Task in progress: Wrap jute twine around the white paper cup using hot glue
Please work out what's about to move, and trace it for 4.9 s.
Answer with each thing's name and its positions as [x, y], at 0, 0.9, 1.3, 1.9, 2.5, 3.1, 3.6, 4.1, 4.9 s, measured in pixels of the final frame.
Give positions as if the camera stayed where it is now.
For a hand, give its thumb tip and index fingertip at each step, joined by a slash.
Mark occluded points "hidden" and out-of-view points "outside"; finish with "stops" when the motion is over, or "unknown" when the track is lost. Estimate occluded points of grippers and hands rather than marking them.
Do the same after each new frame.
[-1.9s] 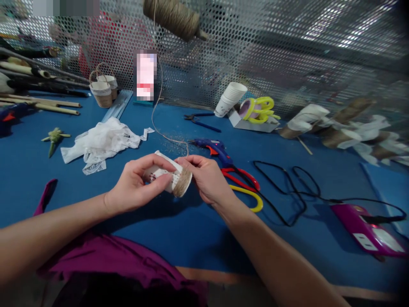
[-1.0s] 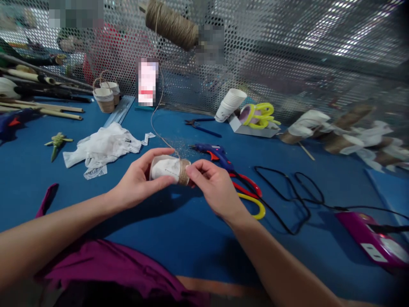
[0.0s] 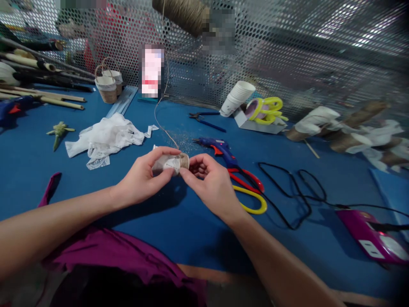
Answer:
blue hot glue gun: [218, 148] [218, 148] [218, 148] [226, 136] [228, 166] [222, 172] stops
left hand: [172, 170]/[180, 155] [174, 173]/[185, 159] [172, 166]/[178, 159] [170, 164]/[174, 164] [169, 159]/[172, 161] stops
right hand: [180, 168]/[188, 167] [187, 158]/[189, 168] [186, 159]/[189, 170] [227, 150]/[231, 145] [211, 176]/[219, 183] [210, 181]/[215, 188] [209, 183]/[216, 191] [210, 183]/[214, 191] [208, 180]/[212, 189]

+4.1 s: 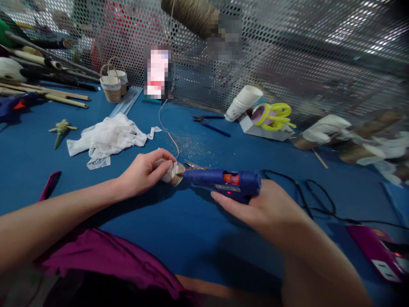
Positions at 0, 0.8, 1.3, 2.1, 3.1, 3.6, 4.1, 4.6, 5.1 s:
blue hot glue gun: [227, 182] [226, 181] [227, 181] [224, 172] [224, 169] [227, 175] [226, 173] [224, 168] [230, 145]
right hand: [213, 191]/[217, 199] [211, 187]/[215, 197] [212, 188]/[217, 198] [211, 181]/[232, 199] [209, 180]/[224, 191] [213, 186]/[221, 196] [213, 186]/[226, 198] [211, 180]/[221, 193] [227, 148]/[230, 159]

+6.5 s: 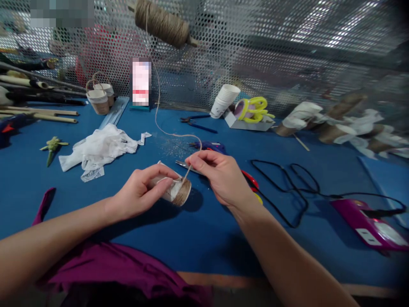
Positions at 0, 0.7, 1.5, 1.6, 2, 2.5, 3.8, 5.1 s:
white paper cup with twine band: [174, 188] [176, 187] [173, 184] [173, 183] [173, 179] [165, 166] [166, 167] [169, 180]
jute twine strand: [165, 132] [160, 133] [155, 128] [154, 127] [152, 123] [139, 126] stops
left hand: [171, 180]/[177, 180] [169, 187]/[177, 187] [168, 189]/[180, 189] [168, 187]/[179, 187] [167, 185]/[179, 184] [161, 166]/[167, 160] [165, 175]/[172, 163] [163, 173]/[171, 173]
right hand: [187, 157]/[188, 161] [179, 162]/[181, 168] [175, 165]/[178, 172] [174, 164]/[177, 170] [174, 157]/[176, 167] [180, 157]/[179, 170] [177, 171]/[185, 174] [219, 153]/[218, 152]

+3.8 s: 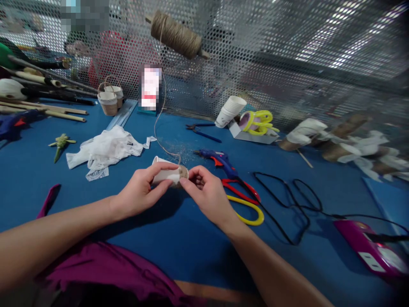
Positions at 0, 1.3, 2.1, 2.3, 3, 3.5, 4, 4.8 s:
white paper cup with twine band: [171, 173] [172, 186] [170, 176] stops
blue hot glue gun: [219, 160] [217, 158] [219, 164] [220, 169] [214, 177] [213, 180] [214, 180] [213, 173]
left hand: [169, 180]/[177, 169] [167, 179]/[175, 179] [167, 169]/[171, 168] [166, 167]/[170, 166] [166, 169]/[170, 167] [165, 168]/[169, 166] [165, 169]/[169, 167] [166, 172]/[170, 169]
right hand: [181, 178]/[188, 181] [222, 163]/[221, 162] [207, 176]/[210, 184] [204, 181]/[217, 195] [202, 186]/[217, 198] [201, 189]/[207, 196] [204, 189]/[214, 199] [203, 182]/[219, 194]

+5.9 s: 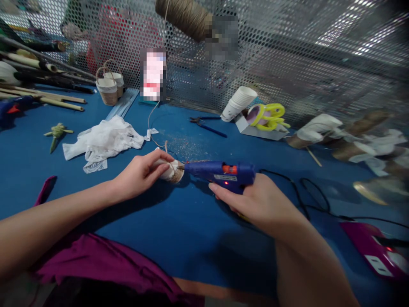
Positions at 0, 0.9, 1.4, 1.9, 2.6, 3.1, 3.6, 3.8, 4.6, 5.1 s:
white paper cup with twine band: [171, 170] [170, 169] [172, 170] [172, 170] [170, 169] [171, 169] [171, 170] [171, 170] [176, 178] [180, 187]
blue hot glue gun: [222, 174] [220, 178] [220, 167] [216, 164] [221, 175] [221, 171] [217, 162] [215, 162] [224, 154] [224, 154]
jute twine strand: [149, 121] [149, 121] [149, 121] [149, 121] [149, 121] [149, 121] [149, 121] [149, 121] [149, 121] [167, 129]
left hand: [168, 165]/[172, 163] [167, 164]/[171, 162] [168, 166]/[173, 162] [168, 166]/[173, 163] [167, 164]/[171, 162] [168, 165]/[172, 162] [168, 165]/[172, 162] [168, 165]/[173, 162] [174, 183]/[183, 180] [177, 183]/[184, 172]
right hand: [208, 184]/[225, 199] [208, 188]/[215, 194] [206, 177]/[218, 188] [203, 174]/[216, 187] [207, 186]/[214, 191] [208, 183]/[215, 190] [203, 174]/[214, 185] [202, 172]/[212, 185] [203, 148]/[198, 156] [196, 160]/[198, 161]

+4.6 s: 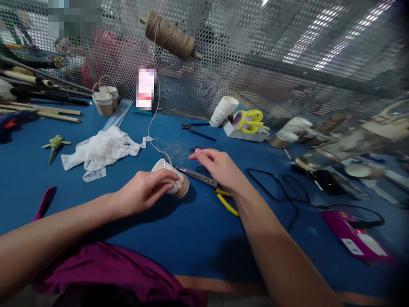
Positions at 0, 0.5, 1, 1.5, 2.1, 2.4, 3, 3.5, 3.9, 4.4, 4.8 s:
white paper cup with twine band: [172, 180] [175, 188] [177, 191] [180, 189] [180, 188] [180, 188] [173, 177] [166, 175] [167, 175] [169, 172] [170, 179]
jute twine strand: [149, 130] [161, 136] [166, 136] [168, 136] [165, 136] [161, 133] [153, 132] stops
left hand: [170, 185]/[178, 182] [173, 184]/[179, 175] [173, 186]/[179, 177] [174, 188]/[181, 180] [172, 188]/[181, 181] [172, 188]/[181, 181] [168, 175]/[174, 168] [165, 168]/[167, 163] [165, 170]/[169, 165] [169, 172]/[171, 158] [170, 173]/[177, 167]
right hand: [194, 152]/[190, 159] [188, 162]/[190, 164] [189, 160]/[192, 162] [187, 161]/[190, 164] [184, 164]/[187, 167] [183, 165]/[186, 168] [195, 154]/[191, 169] [176, 176]/[182, 176] [174, 178]/[183, 177] [180, 173]/[185, 176] [185, 167]/[181, 165]

